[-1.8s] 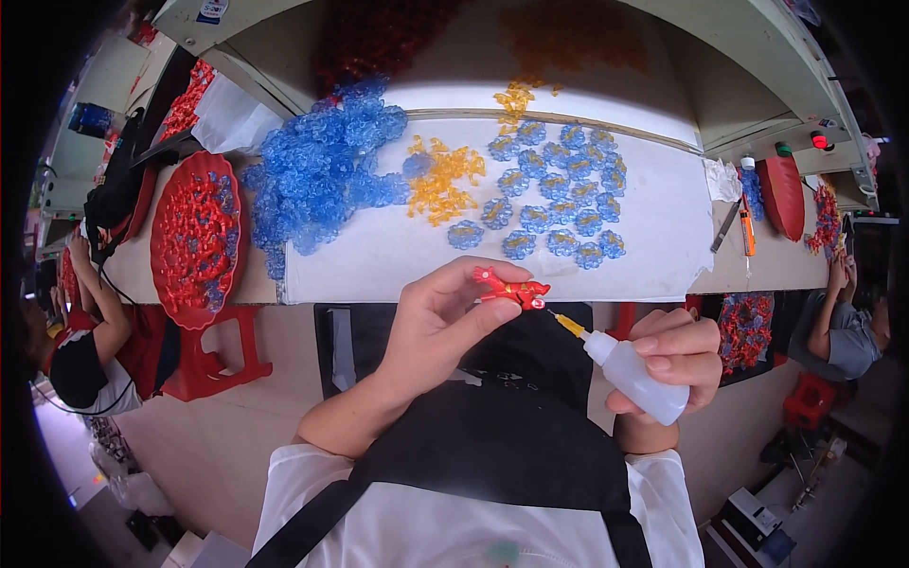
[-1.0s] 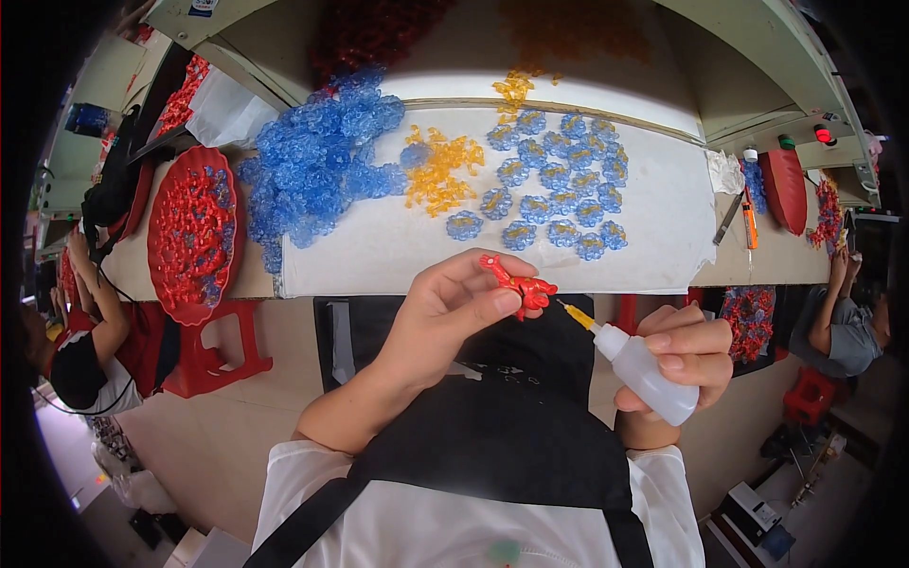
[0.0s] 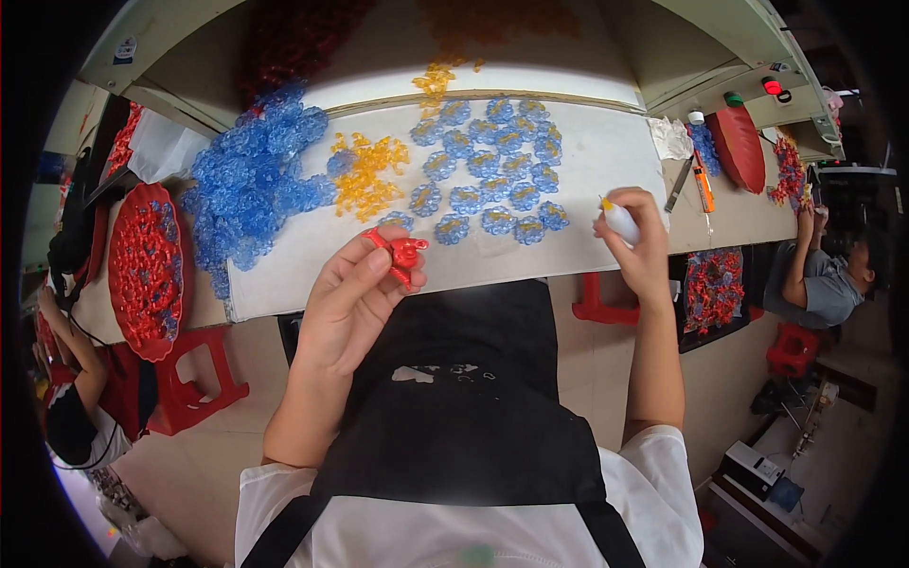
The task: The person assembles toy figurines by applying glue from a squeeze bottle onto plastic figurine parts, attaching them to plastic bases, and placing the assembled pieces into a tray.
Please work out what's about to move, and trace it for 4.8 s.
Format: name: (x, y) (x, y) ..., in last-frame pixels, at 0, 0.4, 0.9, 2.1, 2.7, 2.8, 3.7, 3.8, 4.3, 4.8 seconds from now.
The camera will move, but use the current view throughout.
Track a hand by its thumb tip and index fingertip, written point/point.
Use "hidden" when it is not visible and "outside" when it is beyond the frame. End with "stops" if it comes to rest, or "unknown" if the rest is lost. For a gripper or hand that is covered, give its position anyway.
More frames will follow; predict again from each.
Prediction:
white squeeze glue bottle with yellow nozzle: (621, 222) (579, 202) (615, 242) (602, 334) (598, 345) (599, 347) (586, 344) (586, 346) (586, 340) (576, 340)
red plastic horse figurine: (401, 254) (391, 264) (445, 264) (491, 317) (496, 328) (497, 328) (486, 309) stops
translucent blue plastic base with yellow insert: (545, 177) (557, 181) (600, 224) (508, 341) (508, 359) (508, 362) (500, 351) (498, 353) (501, 345) (482, 365)
left hand: (374, 255)/(400, 235) (368, 267)/(390, 245) (423, 259)/(446, 244) (480, 321)/(504, 300) (486, 323)/(509, 308) (489, 324)/(512, 311) (501, 341)/(513, 303) (499, 343)/(513, 309) (496, 336)/(514, 303) (494, 344)/(514, 305)
right hand: (599, 225)/(606, 205) (582, 210)/(565, 182) (597, 246)/(598, 219) (538, 334)/(539, 313) (544, 346)/(527, 329) (547, 351)/(527, 335) (538, 334)/(515, 320) (537, 336)/(514, 324) (538, 326)/(515, 312) (535, 335)/(512, 322)

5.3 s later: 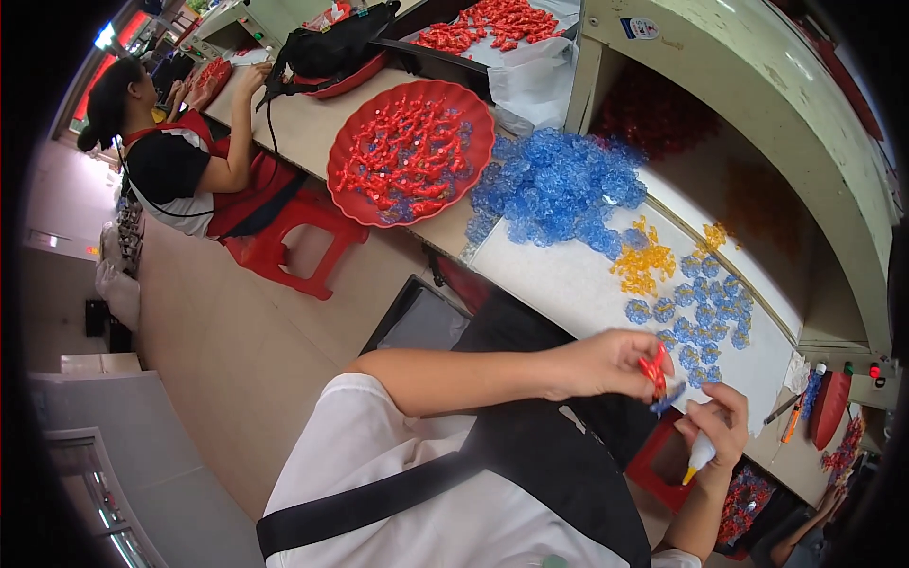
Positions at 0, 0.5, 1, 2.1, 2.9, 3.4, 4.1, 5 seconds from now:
white squeeze glue bottle with yellow nozzle: (702, 449) (731, 453) (729, 450) (714, 456) (719, 458) (722, 438) (734, 456) (707, 458)
left hand: (653, 396)/(669, 378) (475, 136)/(459, 119) (473, 136)/(453, 128) (689, 144)/(697, 138) (708, 154)/(707, 150) (691, 152)/(692, 143) (666, 366)/(679, 354) (668, 380)/(684, 365)
right hand: (673, 423)/(680, 409) (715, 432)/(731, 412) (712, 426)/(725, 410) (692, 434)/(713, 419) (699, 436)/(717, 422) (705, 440)/(734, 414) (715, 473)/(750, 448) (675, 465)/(718, 452)

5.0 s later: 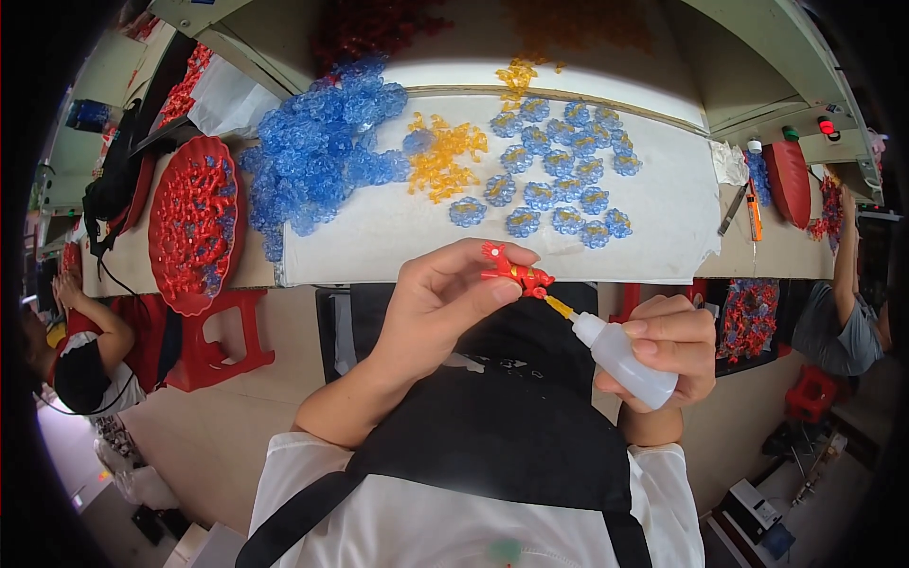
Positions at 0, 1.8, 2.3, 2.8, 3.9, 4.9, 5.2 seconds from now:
white squeeze glue bottle with yellow nozzle: (623, 361) (629, 167) (700, 234) (678, 327) (664, 345) (648, 334) (620, 333)
red plastic horse figurine: (523, 277) hidden (530, 260) (571, 292) (578, 294) (578, 275) (546, 281)
translucent blue plastic base with yellow insert: (626, 165) hidden (660, 215) (615, 326) (603, 333) (595, 314) (564, 319)
right hand: (581, 388)/(635, 348) (617, 168)/(633, 155) (662, 223)/(670, 213) (623, 320)/(622, 306) (620, 337)/(614, 315) (616, 317)/(599, 300) (591, 311)/(572, 298)

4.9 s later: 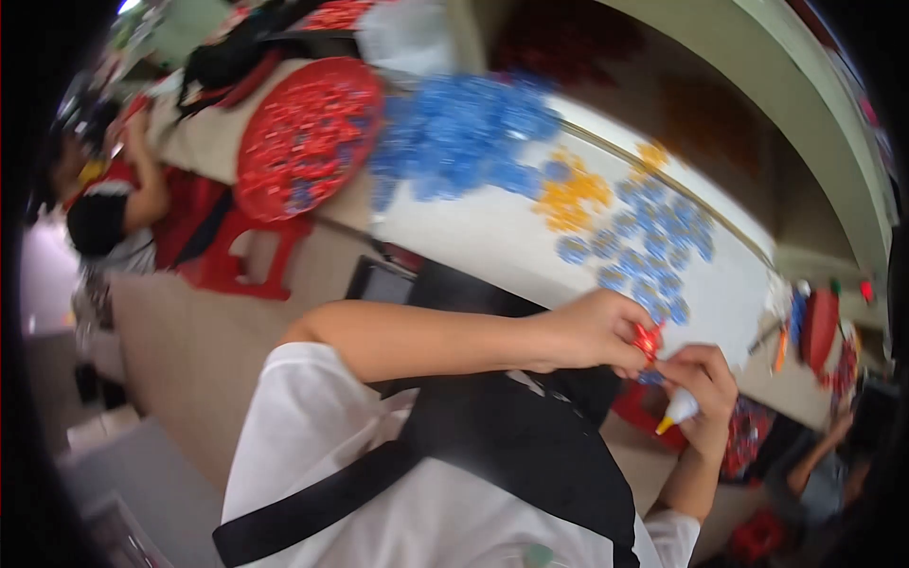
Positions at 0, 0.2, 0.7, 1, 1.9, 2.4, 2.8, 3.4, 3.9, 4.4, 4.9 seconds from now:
white squeeze glue bottle with yellow nozzle: (682, 406) (663, 398) (698, 369) (694, 372) (697, 405) (698, 378) (702, 372) (697, 413) (693, 412) (693, 407) (694, 403)
red plastic horse figurine: (648, 341) (622, 336) (233, 185) (254, 194) hidden hidden hidden hidden hidden hidden hidden
red plastic horse figurine: hidden hidden hidden hidden hidden (620, 172) (622, 236) (638, 309) (640, 315) (634, 309) (634, 311)
translucent blue plastic base with yellow insert: (650, 376) (629, 370) (255, 175) hidden hidden hidden hidden hidden hidden hidden hidden
left hand: (638, 378)/(651, 362) (612, 363)/(629, 345) (251, 195)/(244, 174) (250, 211)/(246, 194) (595, 71)/(604, 62) (611, 173)/(610, 173) (610, 226)/(612, 230) (623, 318)/(638, 296) (627, 321)/(640, 302) (623, 307)/(632, 297) (621, 301)/(627, 301)
right hand: (659, 385)/(658, 367) (643, 374)/(640, 357) (676, 344)/(682, 323) (674, 347)/(678, 328) (674, 383)/(692, 366) (678, 380)/(710, 357) (683, 379)/(701, 355) (657, 429)/(711, 404) (650, 424)/(706, 402) unknown

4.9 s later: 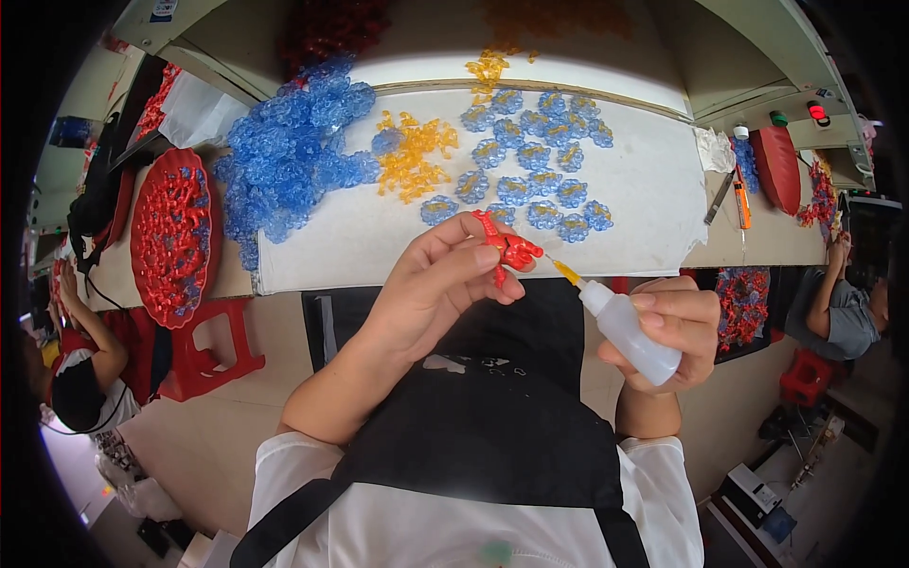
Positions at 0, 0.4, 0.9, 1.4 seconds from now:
white squeeze glue bottle with yellow nozzle: (631, 332) (656, 242) (615, 282) (642, 320)
red plastic horse figurine: (511, 250) (456, 235) (474, 245) (523, 282)
translucent blue plastic base with yellow insert: (598, 216) (598, 216) (601, 251) (604, 303)
left hand: (487, 248)/(499, 242) (430, 233)/(454, 217) (448, 239)/(469, 225) (504, 279)/(525, 264)
right hand: (587, 356)/(648, 315) (632, 236)/(641, 211) (611, 278)/(607, 250) (603, 304)/(608, 283)

